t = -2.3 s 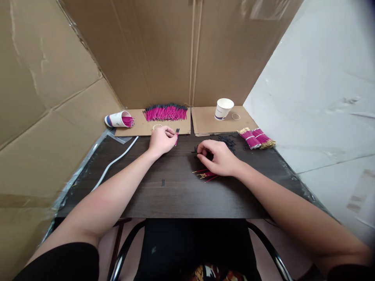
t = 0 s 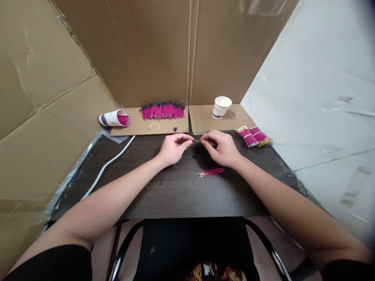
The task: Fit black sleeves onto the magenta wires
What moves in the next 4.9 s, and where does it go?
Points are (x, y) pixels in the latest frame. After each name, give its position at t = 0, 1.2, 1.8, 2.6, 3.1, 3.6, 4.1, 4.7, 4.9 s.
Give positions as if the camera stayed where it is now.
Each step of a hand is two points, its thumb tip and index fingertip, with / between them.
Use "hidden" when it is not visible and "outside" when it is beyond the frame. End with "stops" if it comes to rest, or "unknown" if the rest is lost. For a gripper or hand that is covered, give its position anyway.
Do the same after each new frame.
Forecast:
left hand: (194, 142)/(193, 140) (196, 146)/(197, 144) (195, 145)/(196, 142) (196, 146)/(195, 138) (197, 143)/(195, 143) (196, 144)/(195, 142) (194, 149)/(196, 149) (196, 156)/(197, 157) (196, 157)/(197, 157)

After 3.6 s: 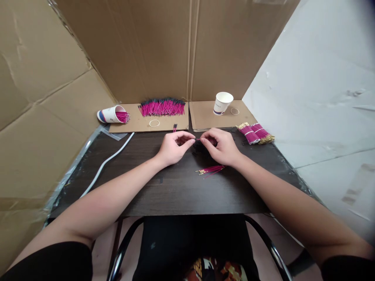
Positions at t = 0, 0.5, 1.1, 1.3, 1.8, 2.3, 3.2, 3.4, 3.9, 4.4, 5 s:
magenta wire with brass terminal: (199, 139) (204, 133) (202, 137) (202, 137) (201, 136) (201, 130) (200, 130) (200, 130) (200, 131) (198, 135) (199, 135)
left hand: (197, 141)/(195, 139) (194, 147)/(196, 147) (196, 153)/(197, 154) (196, 154)/(197, 155) (195, 154)/(194, 155) (194, 134)/(194, 132) (195, 134)/(194, 134) (195, 135)/(195, 134) stops
right hand: (201, 139)/(202, 143) (207, 133)/(208, 140) (205, 135)/(206, 141) (205, 135)/(205, 141) (204, 135)/(205, 141) (205, 131)/(204, 133) (205, 131)/(203, 134) (205, 132)/(204, 134) (204, 134)/(203, 136) (202, 135)/(201, 138) (202, 135)/(201, 139)

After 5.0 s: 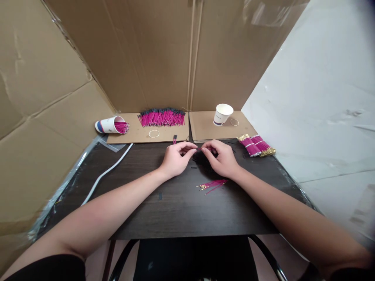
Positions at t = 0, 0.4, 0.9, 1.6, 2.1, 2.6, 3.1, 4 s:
magenta wire with brass terminal: (200, 148) (200, 148) (201, 149) (207, 142) (207, 141) (206, 144) (205, 148) (203, 150)
left hand: (197, 151)/(197, 148) (197, 150)/(197, 148) (198, 151)/(197, 148) (203, 161)/(208, 155) (203, 162)/(206, 162) (198, 152)/(201, 152) stops
right hand: (203, 149)/(202, 152) (204, 148)/(203, 152) (204, 149)/(204, 151) (210, 142)/(210, 145) (210, 141)/(210, 145) (209, 144)/(209, 147) (208, 146)/(209, 150) (207, 150)/(206, 153)

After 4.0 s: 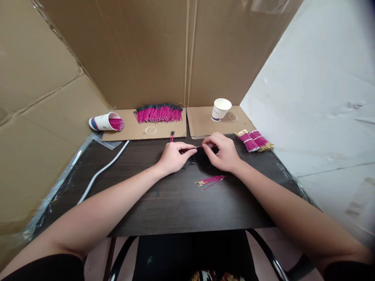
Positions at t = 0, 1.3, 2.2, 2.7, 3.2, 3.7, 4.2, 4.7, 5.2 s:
magenta wire with brass terminal: (200, 147) (198, 149) (199, 145) (198, 145) (197, 144) (195, 147) (164, 134) (168, 139) (169, 141)
left hand: (196, 150)/(198, 149) (198, 152)/(199, 152) (196, 148)/(196, 147) (196, 147)/(195, 146) (197, 147)/(196, 145) (195, 145)/(193, 146) (168, 128)/(166, 131) (171, 137)/(164, 133) (171, 137)/(165, 134)
right hand: (204, 146)/(204, 149) (202, 148)/(201, 152) (203, 145)/(203, 148) (202, 146)/(202, 148) (201, 146)/(199, 147) (195, 152)/(196, 152) (198, 153)/(198, 150) stops

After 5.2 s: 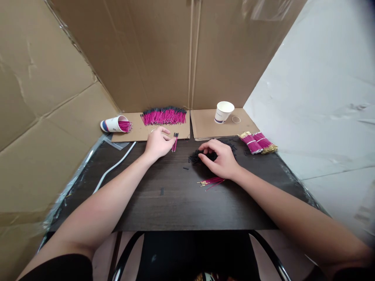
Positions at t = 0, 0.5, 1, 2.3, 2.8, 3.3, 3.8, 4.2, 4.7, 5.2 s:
magenta wire with brass terminal: hidden hidden hidden hidden (199, 170) (204, 147) (202, 150) stops
left hand: (175, 139)/(169, 136) (176, 141)/(171, 137) (173, 141)/(168, 136) (193, 160)/(194, 158) (193, 157)/(194, 158) (195, 149)/(194, 149) (196, 150)/(196, 151) (196, 151)/(196, 152) stops
right hand: (201, 155)/(200, 153) (201, 155)/(200, 154) (201, 155)/(201, 155) (208, 180)/(209, 186) (201, 172)/(202, 176) (205, 150)/(203, 145) (206, 151)/(203, 148) (205, 152)/(203, 151) stops

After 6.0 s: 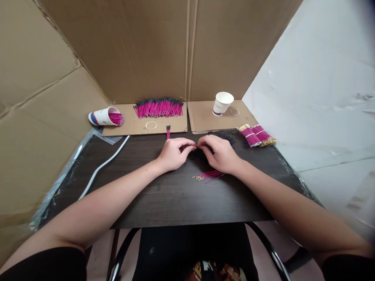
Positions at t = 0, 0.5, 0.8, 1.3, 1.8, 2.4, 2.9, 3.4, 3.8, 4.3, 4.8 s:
magenta wire with brass terminal: (197, 146) (198, 147) (198, 146) (199, 145) (199, 144) (199, 145) (199, 145) (199, 143) (198, 141) (188, 139) (165, 132)
left hand: (194, 147)/(197, 147) (194, 146)/(197, 148) (195, 146)/(197, 148) (196, 146)/(197, 147) (195, 145)/(196, 145) (195, 145)/(197, 146) (196, 146)/(197, 146) (195, 144)/(194, 144) (198, 143)/(196, 142) (187, 134)/(185, 138) (163, 128)/(163, 130)

